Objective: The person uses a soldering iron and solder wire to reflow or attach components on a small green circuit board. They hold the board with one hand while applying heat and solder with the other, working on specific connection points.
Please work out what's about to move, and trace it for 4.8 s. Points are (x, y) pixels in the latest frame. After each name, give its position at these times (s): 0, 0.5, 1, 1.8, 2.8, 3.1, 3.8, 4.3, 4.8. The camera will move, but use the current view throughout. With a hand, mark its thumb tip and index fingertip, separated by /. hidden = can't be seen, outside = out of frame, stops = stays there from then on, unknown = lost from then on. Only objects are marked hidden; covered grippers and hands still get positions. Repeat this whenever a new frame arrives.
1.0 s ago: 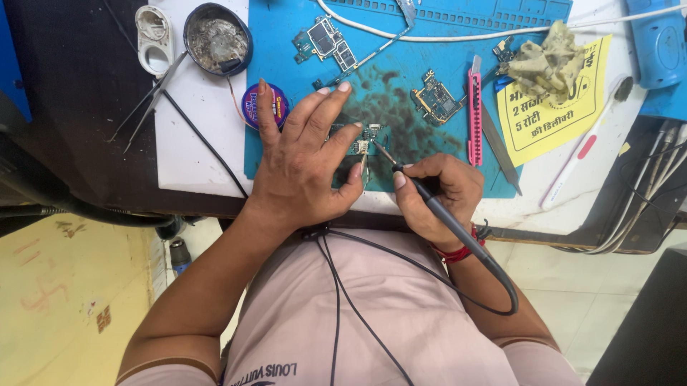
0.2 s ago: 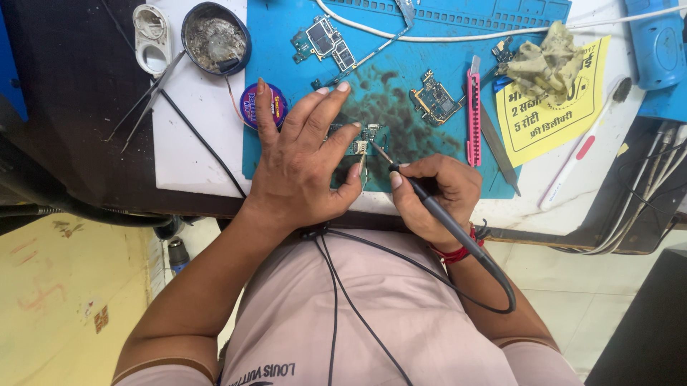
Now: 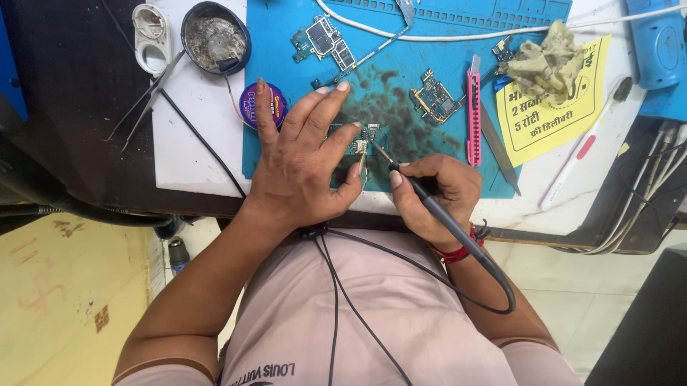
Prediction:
grey soldering iron: (430, 203) (431, 202) (434, 202) (431, 202) (412, 208) (412, 204) (439, 209) (431, 214) (427, 207)
small green circuit board: (353, 136) (353, 136) (353, 136) (353, 136) (360, 141) (354, 128) (343, 124) (343, 119) (343, 119)
left hand: (360, 166)/(355, 129) (360, 166)/(355, 128) (361, 166)/(355, 128) (361, 166)/(354, 128) (352, 177)/(348, 146) (343, 162)/(341, 142) (341, 168)/(343, 157) (357, 183)/(355, 160) (358, 177)/(355, 151)
right hand: (398, 173)/(408, 171) (400, 172)/(410, 171) (402, 172)/(410, 173) (400, 172)/(408, 171) (389, 162)/(390, 143) (383, 165)/(387, 151) (410, 177)/(411, 148) (398, 184)/(409, 178) (393, 178)/(404, 173)

